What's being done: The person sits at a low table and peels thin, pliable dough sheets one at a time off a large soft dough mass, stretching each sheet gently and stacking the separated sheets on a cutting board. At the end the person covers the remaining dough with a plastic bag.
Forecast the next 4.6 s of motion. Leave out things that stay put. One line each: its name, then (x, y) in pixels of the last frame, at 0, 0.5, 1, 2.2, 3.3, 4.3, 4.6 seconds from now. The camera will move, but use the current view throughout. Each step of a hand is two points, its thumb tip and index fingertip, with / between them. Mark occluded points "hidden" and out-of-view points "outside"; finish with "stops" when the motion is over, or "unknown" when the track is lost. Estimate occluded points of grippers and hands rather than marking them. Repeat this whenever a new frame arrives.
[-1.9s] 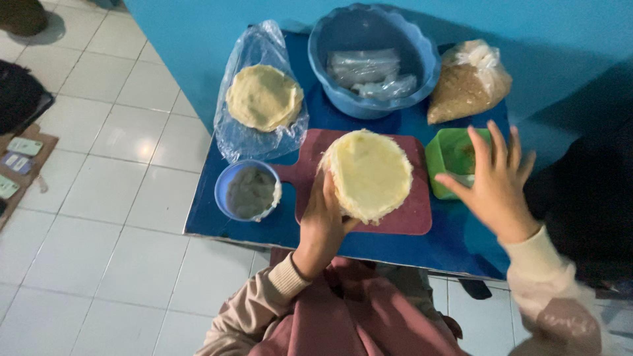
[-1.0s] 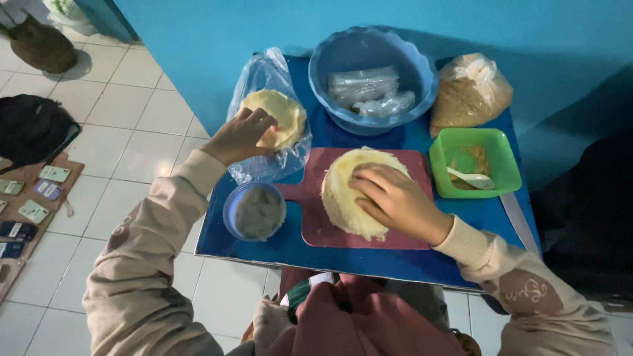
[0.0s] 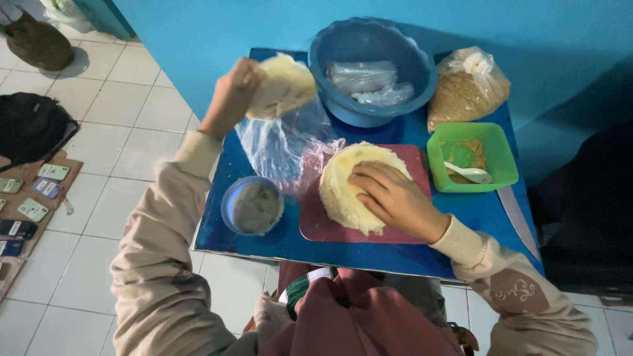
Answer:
thick round stack of stuck dough sheets: (279, 87) (272, 65) hidden (384, 193) (339, 202) (350, 186) (347, 194)
clear plastic bag: (287, 133) (287, 133) (272, 120) stops
left hand: (275, 57)/(271, 55) (265, 26)/(260, 23) unknown
right hand: (361, 200)/(353, 181) (336, 178)/(330, 164) (283, 155)/(275, 137) (402, 160)/(390, 144) (391, 175)/(383, 156) (351, 230)/(356, 208) (376, 191)/(379, 186)

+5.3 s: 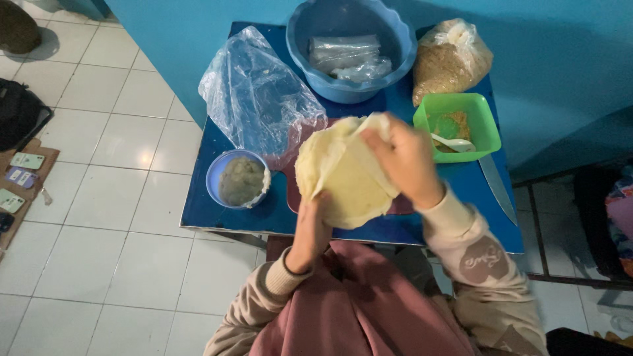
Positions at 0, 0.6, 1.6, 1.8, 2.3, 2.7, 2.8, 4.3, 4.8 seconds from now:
thick round stack of stuck dough sheets: (344, 181) (291, 185) (284, 176) (290, 176) (318, 162) (337, 168) (340, 168) (282, 170) (295, 165)
thin dough sheet: (354, 143) (422, 90) (361, 158) (361, 158) (368, 147) hidden hidden hidden hidden
thin dough sheet: hidden hidden hidden hidden hidden (342, 150) (346, 146) (365, 154) (367, 156)
left hand: (324, 196)/(326, 174) (262, 206)/(277, 178) (278, 201)/(275, 174) (280, 204)/(281, 179) (279, 182)/(304, 157) (329, 184)/(322, 153) (337, 184)/(326, 154) (270, 189)/(268, 167) (282, 190)/(280, 164)
right hand: (360, 136)/(370, 131) (426, 68)/(418, 68) (362, 177)/(349, 168) (362, 176)/(354, 168) (373, 180)/(362, 158) (369, 155)/(365, 153) (370, 145)/(364, 144) (344, 173)/(343, 152) (350, 171)/(339, 139)

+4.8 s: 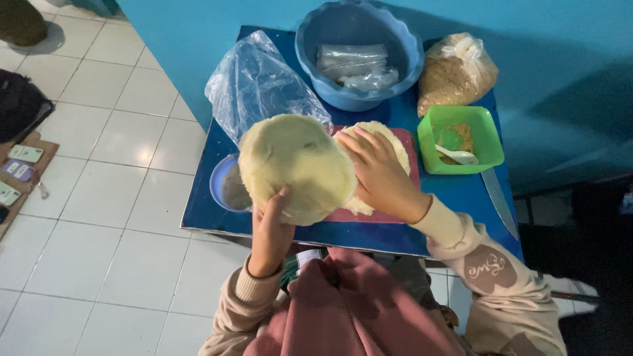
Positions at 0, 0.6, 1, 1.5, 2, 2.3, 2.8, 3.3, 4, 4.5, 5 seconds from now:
thick round stack of stuck dough sheets: (297, 169) (323, 164) (328, 167) (342, 178) (348, 181) (347, 181) (349, 185) (346, 188) (352, 193) (303, 182) (290, 177)
thin dough sheet: (370, 163) (376, 144) (376, 144) (376, 144) (376, 144) (376, 144) (376, 144) (376, 144) (376, 144) (376, 144) hidden
thin dough sheet: hidden hidden (347, 168) (345, 168) (359, 155) (343, 163) (347, 161) (341, 165) (376, 143) (422, 121) (370, 150)
left hand: (283, 194)/(282, 168) (327, 212)/(316, 170) (338, 204)/(319, 163) (328, 188)/(330, 171) (337, 199)/(324, 165) (345, 199)/(327, 163) (341, 195)/(333, 165) (329, 181)/(330, 164) (320, 181)/(323, 158) (273, 185)/(278, 162) (253, 182)/(256, 157)
right hand: (351, 178)/(341, 145) (346, 208)/(346, 189) (366, 171)/(367, 160) (341, 186)/(349, 166) (364, 149)/(355, 140) (329, 181)/(332, 163) (339, 181)/(339, 169) (339, 176)/(345, 165) (386, 113)/(392, 112) (421, 91)/(420, 97) (360, 154)/(363, 146)

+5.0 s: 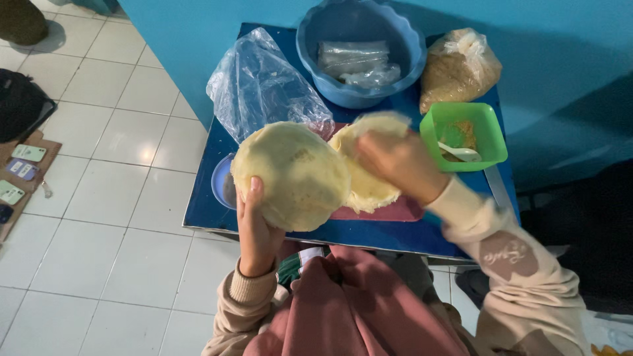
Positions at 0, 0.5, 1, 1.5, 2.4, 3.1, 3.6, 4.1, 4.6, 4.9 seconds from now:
thick round stack of stuck dough sheets: (291, 176) (290, 175) (287, 175) (285, 175) (281, 173) (277, 177) (282, 176) (281, 177) (300, 178) (340, 175)
thin dough sheet: (372, 148) (367, 161) (375, 164) (373, 165) (378, 165) (372, 164) (373, 163) (370, 165) (371, 165) (373, 158)
left hand: (254, 182)/(256, 156) (253, 182)/(256, 157) (251, 183)/(251, 157) (251, 183)/(252, 157) (245, 183)/(248, 158) (241, 186)/(243, 159) (244, 184)/(246, 157) (243, 184)/(246, 157) (263, 188)/(268, 160) (308, 206)/(307, 152)
right hand: (362, 152)/(365, 144) (373, 151)/(371, 146) (373, 140)/(380, 133) (363, 143)/(366, 133) (378, 143)/(375, 135) (385, 136)/(390, 139) (394, 140)/(406, 137) (355, 147)/(353, 141) (347, 146)/(351, 132) (371, 153)/(362, 126)

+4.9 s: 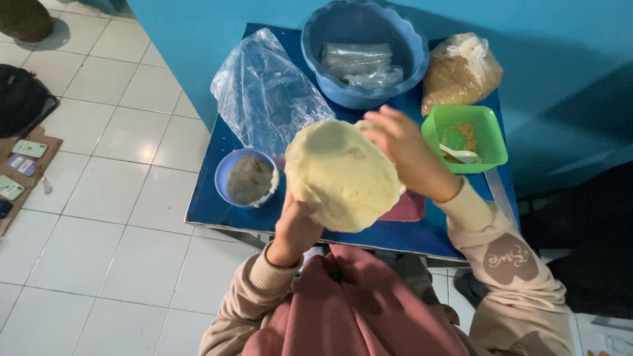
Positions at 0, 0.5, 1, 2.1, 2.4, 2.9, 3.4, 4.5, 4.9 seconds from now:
thick round stack of stuck dough sheets: (341, 175) (338, 160) (335, 154) (339, 165) (338, 164) (338, 165) (345, 169) (288, 165) (290, 166)
thin dough sheet: (375, 157) (381, 138) (381, 138) (381, 138) (381, 138) (381, 138) hidden hidden hidden
thin dough sheet: hidden hidden hidden (357, 149) (352, 149) (349, 155) (396, 119) (379, 156) (376, 156)
left hand: (310, 205)/(309, 151) (328, 201)/(313, 139) (337, 189)/(318, 145) (353, 190)/(322, 154) (356, 186)/(326, 153) (359, 191)/(334, 159) (331, 193)/(311, 156) (280, 191)/(244, 155) (282, 192)/(246, 156)
right hand: (373, 154)/(364, 127) (360, 205)/(358, 192) (360, 194)/(359, 187) (376, 145)/(370, 138) (355, 159)/(364, 144) (342, 159)/(344, 143) (421, 81)/(423, 79) (349, 173)/(350, 156) (341, 174)/(344, 155)

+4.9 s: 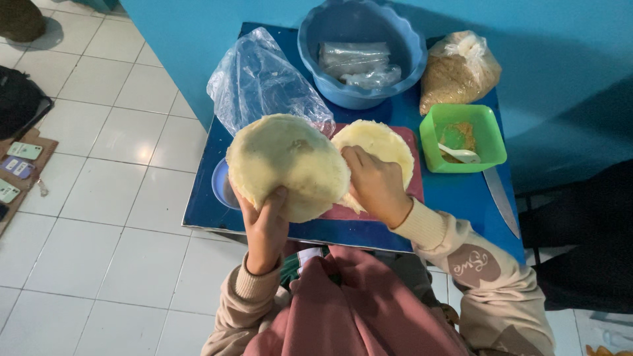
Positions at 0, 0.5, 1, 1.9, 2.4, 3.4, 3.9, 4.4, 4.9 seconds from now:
thick round stack of stuck dough sheets: (288, 167) (287, 164) (329, 158) (328, 146) (332, 144) (337, 153) (327, 159) (295, 159) (288, 155)
thin dough sheet: hidden hidden hidden (342, 158) (341, 153) (350, 141) (414, 101) (431, 108) (374, 155)
left hand: (280, 193)/(243, 157) (280, 192)/(243, 156) (308, 188)/(293, 140) (328, 172)/(317, 133) (340, 167)/(316, 133) (344, 166)/(327, 136) (309, 178)/(296, 145) (272, 179)/(255, 144) (265, 176)/(248, 141)
right hand: (339, 174)/(342, 155) (358, 173)/(356, 139) (347, 187)/(342, 147) (364, 177)/(365, 172) (352, 173)/(357, 158) (345, 142)/(362, 128) (437, 58)/(441, 71) (432, 76)/(421, 79) (355, 158)/(362, 146)

